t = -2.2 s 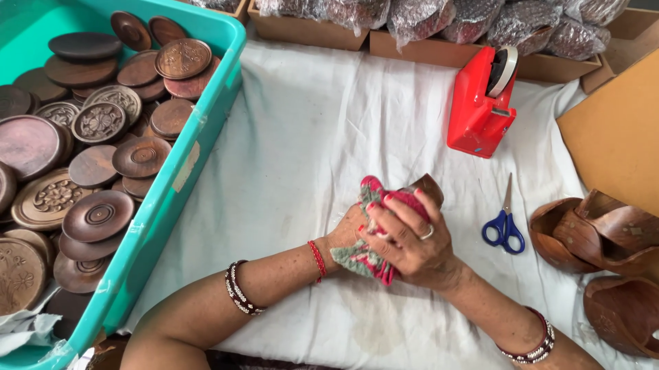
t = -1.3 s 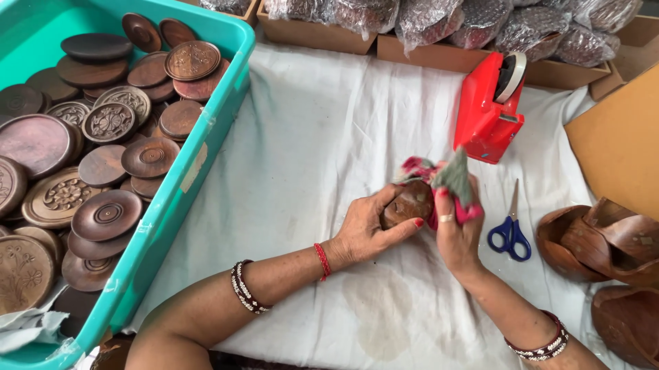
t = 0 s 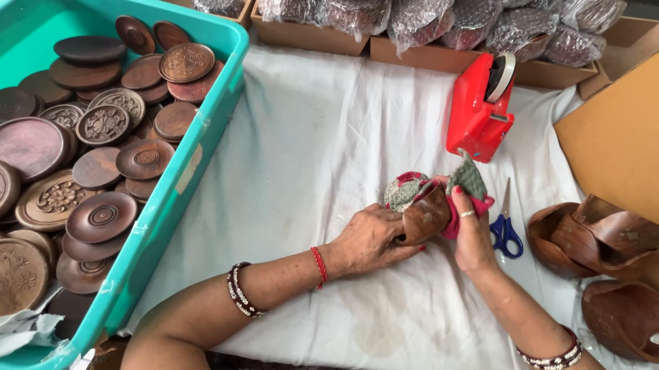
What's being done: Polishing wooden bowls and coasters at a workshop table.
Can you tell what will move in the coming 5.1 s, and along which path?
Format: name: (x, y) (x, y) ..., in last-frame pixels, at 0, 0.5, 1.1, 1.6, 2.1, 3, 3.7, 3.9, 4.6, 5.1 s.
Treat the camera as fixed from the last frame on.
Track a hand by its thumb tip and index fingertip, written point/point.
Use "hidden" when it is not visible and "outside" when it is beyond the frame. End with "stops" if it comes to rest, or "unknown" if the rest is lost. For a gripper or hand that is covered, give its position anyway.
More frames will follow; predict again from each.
small carved wooden bowl: (424, 216) (426, 225) (434, 216) (425, 227) (426, 227) (431, 226) (433, 224) (424, 230) (423, 229) (431, 224)
pink and grey-green polishing cloth: (451, 193) (424, 215) (397, 243) (450, 202) (436, 201) (455, 197) (456, 196) (443, 225) (450, 217) (457, 197)
left hand: (416, 253)/(411, 236) (411, 268)/(415, 249) (409, 272)/(400, 254) (418, 263)/(416, 244) (418, 260)/(418, 242) (418, 263)/(419, 244) (418, 262)/(418, 244) (402, 266)/(410, 246) (416, 264)/(412, 247) (416, 260)/(413, 241)
right hand: (457, 189)/(438, 182) (417, 243)/(422, 212) (387, 273)/(393, 239) (460, 202)/(441, 187) (438, 211)/(437, 192) (462, 196)/(441, 187) (464, 197)/(444, 186) (438, 231)/(429, 209) (446, 222)/(447, 193) (459, 198)/(444, 186)

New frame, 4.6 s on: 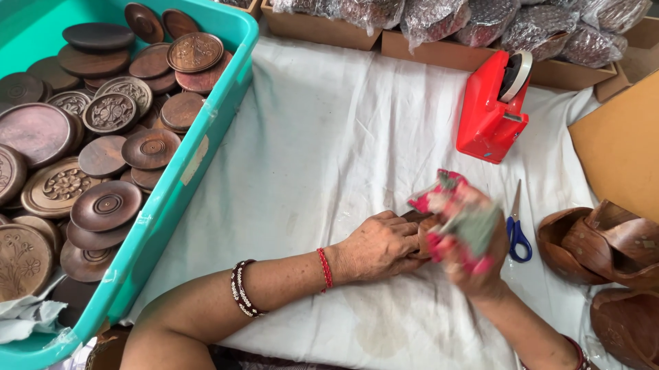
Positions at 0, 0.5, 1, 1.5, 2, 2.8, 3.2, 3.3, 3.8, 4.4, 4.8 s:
small carved wooden bowl: (428, 230) (437, 226) (416, 220) (409, 221) (424, 215) (420, 216) (421, 214) (418, 208) (415, 216) (418, 220) (415, 227)
pink and grey-green polishing cloth: (457, 220) (465, 199) (451, 232) (400, 276) (409, 257) (402, 263) (398, 262) (414, 251) (432, 243) (430, 252) (444, 243)
left hand: (420, 266)/(416, 249) (420, 262)/(417, 243) (426, 250)/(418, 177) (414, 215)/(416, 178) (417, 223)/(424, 180) (417, 212)/(424, 186) (413, 210)/(421, 183) (413, 218)/(418, 177) (419, 232)/(418, 179) (420, 233)/(423, 181) (418, 235)/(424, 182)
right hand: (452, 225)/(454, 195) (467, 201)/(451, 187) (452, 226)/(442, 219) (390, 271)/(403, 248) (415, 259)/(404, 231) (423, 262)/(406, 239) (398, 262)/(401, 238) (403, 259)/(408, 240) (404, 259)/(407, 246) (406, 262)/(400, 237) (410, 260)/(403, 233)

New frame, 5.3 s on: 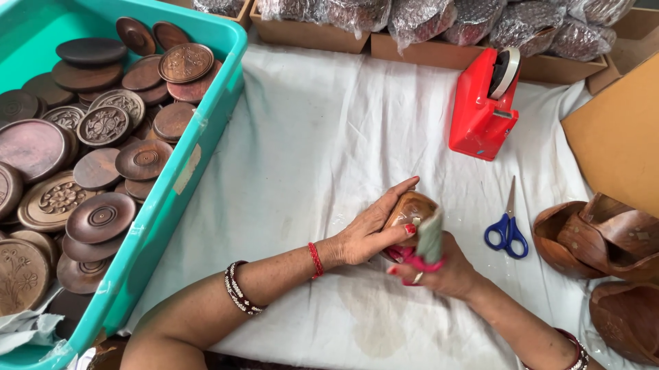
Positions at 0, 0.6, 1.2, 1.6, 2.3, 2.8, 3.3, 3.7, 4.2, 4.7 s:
pink and grey-green polishing cloth: (424, 247) (411, 255) (417, 252) (391, 265) (427, 246) (421, 249) (417, 251) (434, 238) (427, 245) (406, 257)
right hand: (400, 263)/(398, 240) (385, 273)/(396, 248) (390, 265)/(392, 247) (394, 262)/(391, 236) (395, 263)/(395, 231) (393, 267)/(394, 244) (396, 262)/(393, 235) (401, 256)/(401, 233) (396, 257)/(395, 234) (398, 260)/(395, 236)

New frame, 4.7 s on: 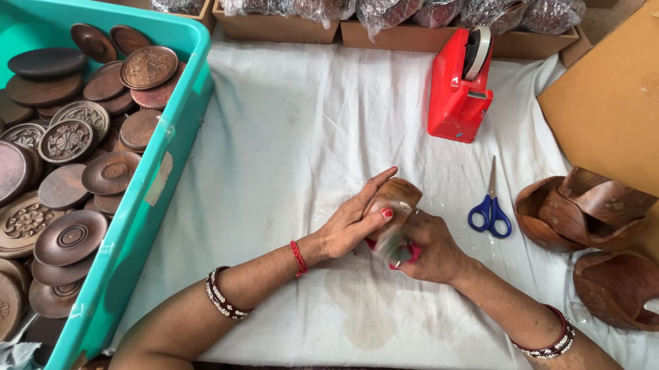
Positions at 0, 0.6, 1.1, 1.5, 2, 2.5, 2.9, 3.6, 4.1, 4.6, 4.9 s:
small carved wooden bowl: (391, 206) (380, 195) (390, 202) (385, 194) (394, 222) (411, 215) (399, 237) (408, 212) (399, 218) (414, 233) (401, 227)
pink and grey-green polishing cloth: (393, 247) (391, 247) (388, 242) (445, 204) (425, 221) (384, 253) (419, 211) (381, 258) (417, 180) (423, 204) (419, 218)
left hand: (391, 214)/(395, 168) (369, 185)/(390, 168) (390, 209)/(392, 164) (389, 194)/(382, 156) (412, 261)/(403, 179) (410, 268)/(423, 217) (409, 280)/(406, 198) (414, 261)/(412, 188) (410, 267)/(394, 173) (409, 279)/(411, 186) (412, 275)/(406, 178)
right hand: (385, 250)/(381, 227) (389, 224)/(399, 201) (383, 253)/(387, 213) (433, 217)/(420, 203) (412, 247)/(405, 204) (384, 279)/(385, 265) (417, 233)/(410, 203) (385, 269)/(388, 244) (426, 185)/(412, 188) (408, 211)/(415, 185) (400, 221)/(424, 186)

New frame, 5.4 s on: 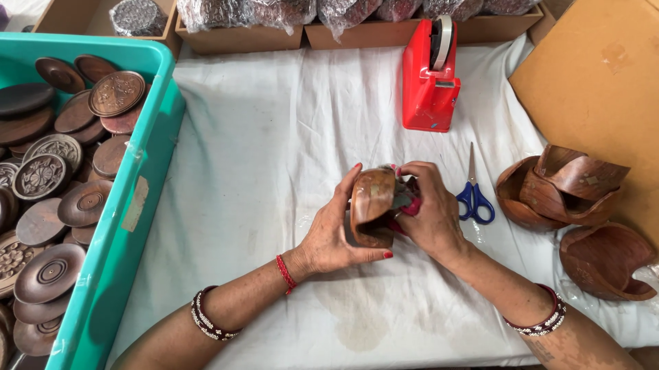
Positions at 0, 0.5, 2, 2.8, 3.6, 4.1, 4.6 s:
small carved wooden bowl: (373, 209) (382, 215) (330, 174) (362, 161) (364, 170) (366, 169) (358, 166)
pink and grey-green polishing cloth: (405, 195) (387, 236) (397, 205) (380, 171) (374, 205) (370, 212) (366, 203)
left hand: (388, 257)/(359, 163) (386, 268)/(375, 177) (285, 170)/(321, 161) (337, 150)/(358, 158) (349, 170)/(364, 144) (354, 174)/(362, 144) (352, 179)/(349, 139)
right hand: (392, 204)/(399, 176) (383, 240)/(382, 220) (408, 188)/(391, 183) (377, 191)/(370, 165) (378, 182)/(362, 171) (362, 211)/(359, 196) (360, 196)/(364, 170)

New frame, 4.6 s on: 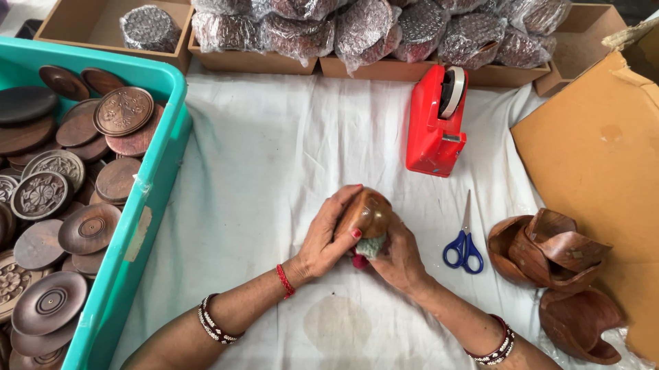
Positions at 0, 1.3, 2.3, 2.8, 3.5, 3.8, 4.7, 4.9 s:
small carved wooden bowl: (364, 218) (364, 227) (366, 226) (363, 244) (373, 242) (377, 240) (364, 220) (371, 223)
pink and grey-green polishing cloth: (368, 249) (385, 215) (397, 210) (365, 217) (379, 202) (410, 198) (379, 232) (375, 241)
left hand: (358, 233)/(358, 187) (376, 247)/(363, 193) (351, 218)/(346, 191) (374, 246)/(367, 187) (379, 277)/(373, 204) (386, 282)/(378, 201) (364, 238)/(369, 187) (373, 251)/(375, 187)
right hand: (362, 241)/(368, 214) (394, 211)/(388, 195) (407, 199)/(389, 198) (373, 240)/(379, 219) (374, 228)/(374, 209) (386, 222)/(404, 206) (377, 239)/(381, 229) (373, 249)/(375, 239)

